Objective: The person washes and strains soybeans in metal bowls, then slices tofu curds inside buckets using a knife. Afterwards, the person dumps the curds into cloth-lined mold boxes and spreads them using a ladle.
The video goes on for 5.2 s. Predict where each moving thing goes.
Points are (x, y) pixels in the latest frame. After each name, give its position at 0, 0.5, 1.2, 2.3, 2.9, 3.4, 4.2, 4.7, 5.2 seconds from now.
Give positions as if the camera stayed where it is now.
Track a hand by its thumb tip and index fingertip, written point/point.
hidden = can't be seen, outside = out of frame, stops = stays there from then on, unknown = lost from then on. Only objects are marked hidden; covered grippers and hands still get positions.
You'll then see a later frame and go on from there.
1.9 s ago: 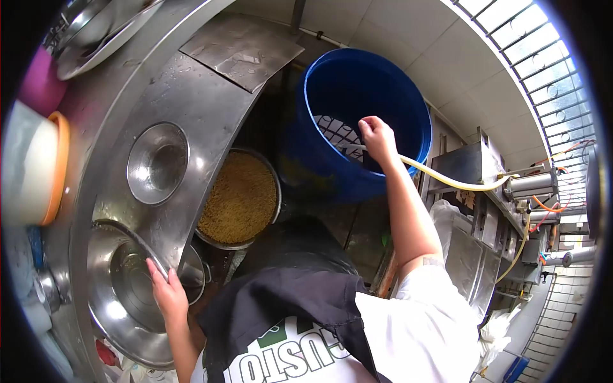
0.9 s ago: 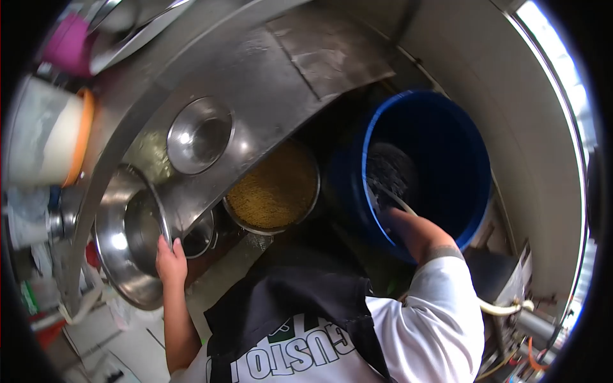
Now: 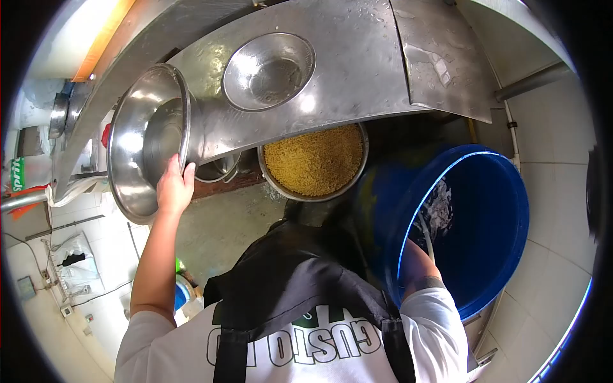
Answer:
large steel basin: (151, 144) (147, 155) (137, 179) (152, 170) (144, 171) (157, 163) (144, 147) stops
small steel bowl: (269, 72) (269, 72) (269, 72) (269, 72) (269, 72) (269, 72) (269, 72) (282, 79) (310, 185)
white plastic jug scoop: hidden hidden (423, 305) (113, 211) (126, 229) (108, 211) (250, 288) (295, 295) (311, 299)
left hand: (191, 164)/(177, 153) (189, 155)/(176, 146) (178, 210)/(175, 198) (188, 111)/(180, 97) (169, 101)/(164, 90) (168, 86)/(167, 79) (178, 90)/(178, 84) (272, 124)/(274, 120) (273, 222)/(274, 220)
right hand: (378, 220)/(380, 219) (393, 207)/(394, 198) (463, 331)/(480, 319) (101, 187)/(93, 154) (113, 203)/(116, 178) (103, 200)/(92, 167) (268, 285)/(290, 278) (310, 302)/(342, 297) (318, 300)/(344, 289)

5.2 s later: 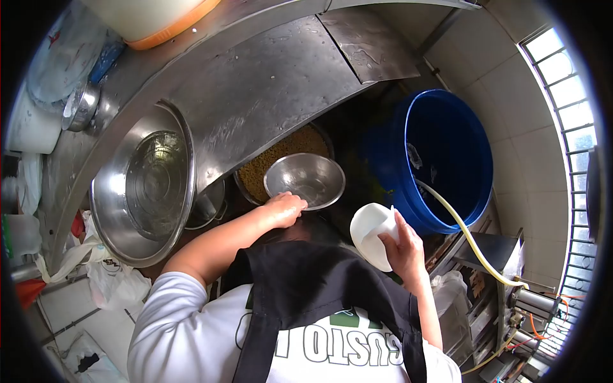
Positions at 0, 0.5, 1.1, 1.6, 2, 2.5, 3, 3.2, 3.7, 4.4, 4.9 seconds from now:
large steel basin: (144, 184) (144, 184) (141, 186) (135, 161) (135, 161) (135, 161) (135, 161) (135, 161) (135, 161) (128, 185) (123, 187)
small steel bowl: (305, 181) (298, 168) (314, 182) stops
white plastic jug scoop: (375, 236) (356, 219) (411, 102) (432, 163) (413, 168) (405, 155) (465, 218) (405, 306) outside outside outside
left hand: (298, 212)/(297, 210) (289, 199)/(284, 190) (193, 194)/(173, 184) (207, 160)/(192, 141) (271, 154)/(247, 122) (267, 155)/(249, 122) (270, 158)/(253, 125) (266, 162)/(257, 128) (250, 195)/(248, 164) (156, 213)/(136, 189) (157, 216)/(143, 199)
right hand: (381, 234)/(395, 208) (345, 212)/(354, 184) (438, 59)/(454, 54) (441, 143)/(448, 137) (401, 157)/(408, 152) (419, 138)/(423, 141) (493, 243)/(495, 243) (442, 331)/(443, 333) outside outside outside

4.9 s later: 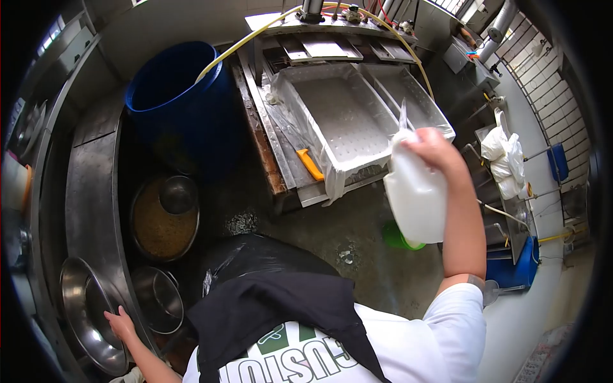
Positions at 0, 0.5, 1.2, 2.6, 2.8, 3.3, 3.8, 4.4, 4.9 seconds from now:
white plastic jug scoop: (417, 190) (404, 90) (270, 208) (154, 84) (139, 94) (139, 94) hidden hidden hidden
left hand: (118, 305)/(106, 309) (122, 306)/(108, 309) (121, 307)/(110, 312) (123, 303)/(109, 304) (160, 307)/(142, 290) (210, 319)/(224, 307) (338, 345)/(347, 328) (434, 326)/(449, 317) (388, 134)/(372, 128)
right hand: (403, 140)/(413, 146) (394, 53)/(399, 47) (250, 180)/(251, 160) (133, 116)/(146, 75) (171, 289)/(165, 276) (298, 343)/(295, 335) (382, 358)/(381, 349) (445, 356)/(443, 350) (448, 320)/(447, 318)

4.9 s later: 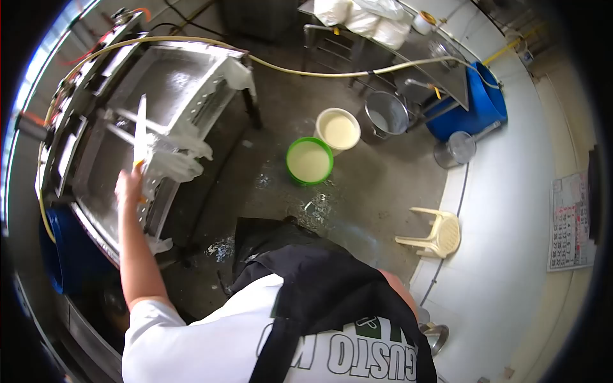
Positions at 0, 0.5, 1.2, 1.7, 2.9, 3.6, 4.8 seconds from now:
yellow-handled knife: (140, 146) (126, 130) (365, 102) (367, 122) (340, 105) (350, 127) (347, 98)
left hand: (136, 164)/(126, 173) (137, 157)/(128, 167) (369, 126)/(359, 121) (365, 133)/(360, 136) (340, 105)/(336, 109) (348, 130)/(346, 132) (348, 102)/(343, 104)
right hand: (372, 280)/(373, 272) (398, 224)/(400, 218) (433, 149)/(431, 144) (416, 86)/(414, 82) (390, 62)/(388, 60) stops

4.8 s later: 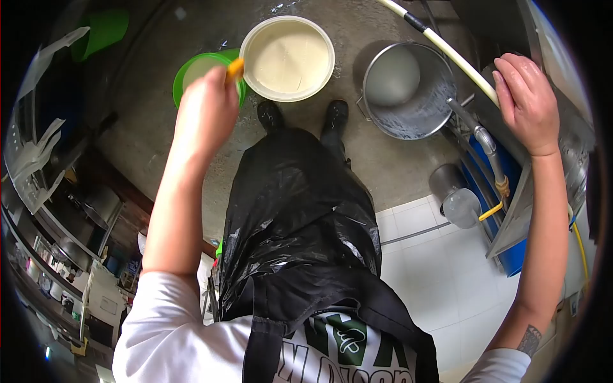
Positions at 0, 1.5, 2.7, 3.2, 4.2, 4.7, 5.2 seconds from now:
yellow-handled knife: (244, 65) (289, 56) (263, 72) (157, 123) (199, 78) (180, 134) (223, 115)
left hand: (232, 83)/(227, 74) (261, 72)/(271, 63) (244, 79)/(245, 80) (135, 148)/(134, 145) (180, 90)/(184, 90) (151, 162)/(153, 158) (207, 118)/(208, 123)

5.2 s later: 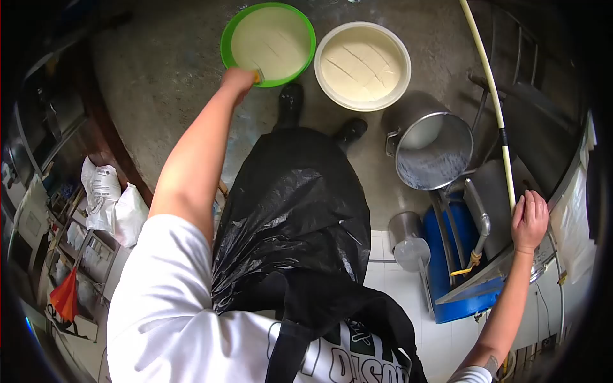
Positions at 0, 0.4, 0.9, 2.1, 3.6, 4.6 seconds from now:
yellow-handled knife: (260, 76) (234, 28) (218, 65) (280, 59) hidden hidden
left hand: (253, 72)/(249, 78) (198, 45)/(203, 35) (184, 83)/(188, 78) (266, 67)/(268, 65) (237, 64)/(231, 60) (250, 15)/(258, 6)
right hand: (526, 197)/(529, 189) (526, 197)/(530, 190) (525, 197)/(530, 190) (525, 197)/(530, 190) (516, 160)/(527, 156) (272, 78)/(278, 73)

